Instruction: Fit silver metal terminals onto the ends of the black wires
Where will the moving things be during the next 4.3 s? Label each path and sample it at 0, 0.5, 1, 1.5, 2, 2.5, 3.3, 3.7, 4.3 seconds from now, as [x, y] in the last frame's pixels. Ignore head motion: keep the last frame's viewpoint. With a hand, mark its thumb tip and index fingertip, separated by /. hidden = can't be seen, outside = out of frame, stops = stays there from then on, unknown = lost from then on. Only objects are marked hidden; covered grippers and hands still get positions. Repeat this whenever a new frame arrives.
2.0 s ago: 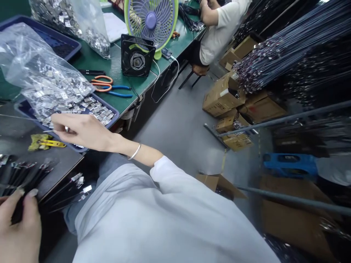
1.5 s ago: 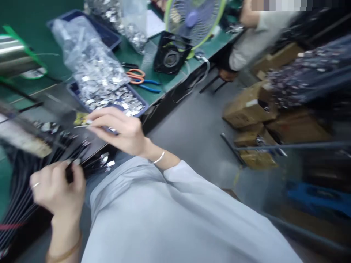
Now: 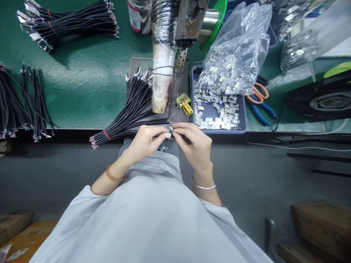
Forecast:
silver metal terminal: [171, 129] [170, 128] [172, 128] [170, 122] [169, 122] [170, 120] [172, 128] [171, 122] [174, 127]
thin silver solder wire: hidden hidden [181, 114] [181, 109] [181, 103] [180, 103] [179, 105] [179, 107] hidden
left hand: [170, 133]/[170, 140] [168, 133]/[170, 137] [172, 130]/[168, 134] [171, 123]/[168, 129] [170, 118]/[167, 127] [166, 123]/[169, 128] [168, 132]/[170, 135] [166, 125]/[170, 128] [167, 128]/[172, 131]
right hand: [174, 132]/[169, 134] [172, 132]/[171, 135] [177, 133]/[175, 133] [174, 130]/[172, 136] [173, 127]/[171, 135] [173, 124]/[172, 127] [176, 123]/[179, 127] [173, 126]/[171, 129] [179, 123]/[181, 127]

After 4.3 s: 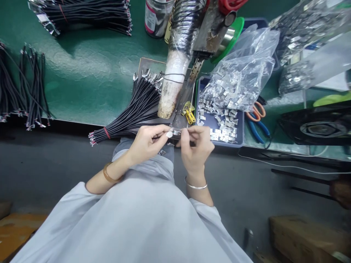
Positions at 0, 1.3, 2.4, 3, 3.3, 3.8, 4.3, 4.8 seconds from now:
silver metal terminal: [177, 133] [175, 126] hidden hidden hidden hidden hidden hidden
silver metal terminal: hidden hidden hidden [206, 141] [175, 129] [172, 131] [179, 131] [173, 130]
thin silver solder wire: hidden [189, 109] [216, 104] [213, 111] [185, 116] [185, 117] [185, 118] [188, 114]
left hand: [170, 134]/[174, 136] [167, 127]/[169, 132] [163, 132]/[162, 134] [166, 134]/[171, 135] [167, 133]/[166, 141] [170, 137]/[171, 140] [172, 138]/[166, 139] [176, 132]/[169, 135]
right hand: [182, 130]/[184, 135] [175, 130]/[174, 134] [221, 118]/[226, 124] [211, 125]/[214, 134] [176, 133]/[175, 135] [174, 135]/[172, 136] [181, 137]/[177, 136] [174, 138]/[173, 142]

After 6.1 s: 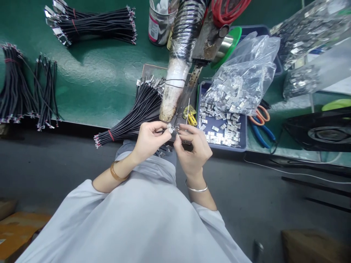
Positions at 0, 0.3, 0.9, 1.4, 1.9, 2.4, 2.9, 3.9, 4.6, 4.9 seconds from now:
silver metal terminal: [176, 128] [177, 127] [176, 126] [177, 129] [179, 136] [171, 138] [176, 133] [176, 128] [179, 140] [175, 137]
thin silver solder wire: [188, 111] [187, 111] hidden hidden hidden hidden [195, 122] [191, 111] [229, 127] [203, 108]
left hand: [172, 131]/[173, 134] [172, 130]/[173, 134] [171, 130]/[174, 133] [172, 132]/[175, 135] [172, 139]/[177, 140] [171, 145]/[166, 149] [175, 136]/[169, 141] [174, 131]/[170, 136] [171, 142]/[173, 146] [169, 139]/[169, 144]
right hand: [177, 134]/[177, 140] [177, 134]/[176, 139] [176, 133]/[175, 137] [176, 132]/[176, 136] [185, 130]/[187, 136] [174, 141]/[170, 139] [208, 142]/[213, 135] [177, 133]/[176, 139] [264, 166]/[264, 160] [212, 136]/[213, 139]

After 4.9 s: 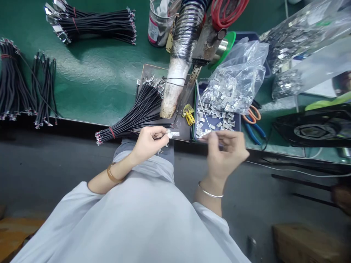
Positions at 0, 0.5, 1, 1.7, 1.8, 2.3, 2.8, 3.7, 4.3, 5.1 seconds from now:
silver metal terminal: [175, 134] [177, 125] [178, 132] hidden hidden hidden hidden hidden hidden hidden
silver metal terminal: hidden hidden hidden [211, 123] [215, 123] [172, 129] [172, 128] [175, 127] [176, 125] [178, 128]
thin silver solder wire: [202, 106] [188, 110] [200, 121] [190, 117] [189, 116] [184, 114] [184, 114] [192, 114] [196, 115] [202, 118]
left hand: [169, 136]/[169, 141] [173, 127]/[171, 133] [172, 134]/[172, 139] [164, 122]/[165, 128] [166, 127]/[166, 133] [170, 133]/[170, 138] [170, 134]/[169, 141] [177, 130]/[172, 132] [174, 128]/[173, 130] [172, 129]/[173, 131]
right hand: [210, 132]/[211, 135] [177, 129]/[176, 132] [206, 137]/[205, 137] [211, 123]/[215, 127] [216, 122]/[218, 127] [174, 132]/[172, 134] [174, 134]/[171, 137] [175, 135]/[175, 139] [176, 131]/[176, 134] [231, 136]/[237, 133]

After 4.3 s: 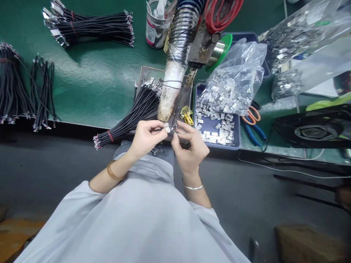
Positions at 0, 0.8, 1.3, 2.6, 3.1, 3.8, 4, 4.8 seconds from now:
silver metal terminal: [174, 127] [176, 130] [176, 127] [170, 135] [175, 132] [174, 128] [174, 127] [172, 142]
thin silver solder wire: [194, 118] [199, 120] hidden hidden [193, 118] [189, 109] [187, 110] [225, 125]
left hand: [171, 130]/[171, 132] [170, 132]/[171, 134] [172, 132]/[170, 133] [169, 140]/[170, 142] [173, 134]/[168, 140] [172, 130]/[172, 134] [172, 130]/[170, 134] [167, 147]/[167, 152]
right hand: [173, 133]/[173, 137] [228, 139]/[234, 136] [175, 130]/[174, 134] [171, 137]/[168, 137] [201, 139]/[205, 137] [176, 131]/[175, 136] [174, 131]/[174, 136] [255, 151]/[258, 151]

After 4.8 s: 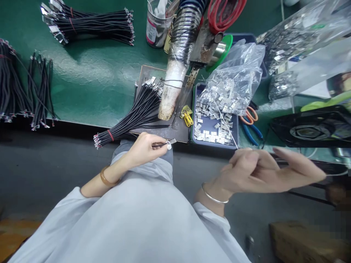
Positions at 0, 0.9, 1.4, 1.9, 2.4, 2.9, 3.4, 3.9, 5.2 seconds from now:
silver metal terminal: hidden [204, 121] [182, 131] [174, 134] [173, 132] [174, 133] [172, 128] [173, 126] [175, 128]
thin silver solder wire: [226, 124] [193, 121] [182, 119] hidden hidden hidden hidden hidden [188, 117]
left hand: [168, 146]/[167, 152] [167, 139]/[170, 144] [171, 135]/[168, 137] [170, 134]/[168, 132] [175, 140]/[170, 141] [173, 136]/[169, 135] [174, 131]/[170, 131] [176, 129]/[172, 129] [170, 131]/[170, 133]
right hand: [255, 150]/[257, 150] [204, 123]/[207, 125] [184, 133]/[184, 139] [176, 137]/[175, 142] [176, 135]/[176, 138] [178, 138]/[177, 140] [173, 135]/[171, 139] [173, 131]/[171, 136] [195, 133]/[197, 133]

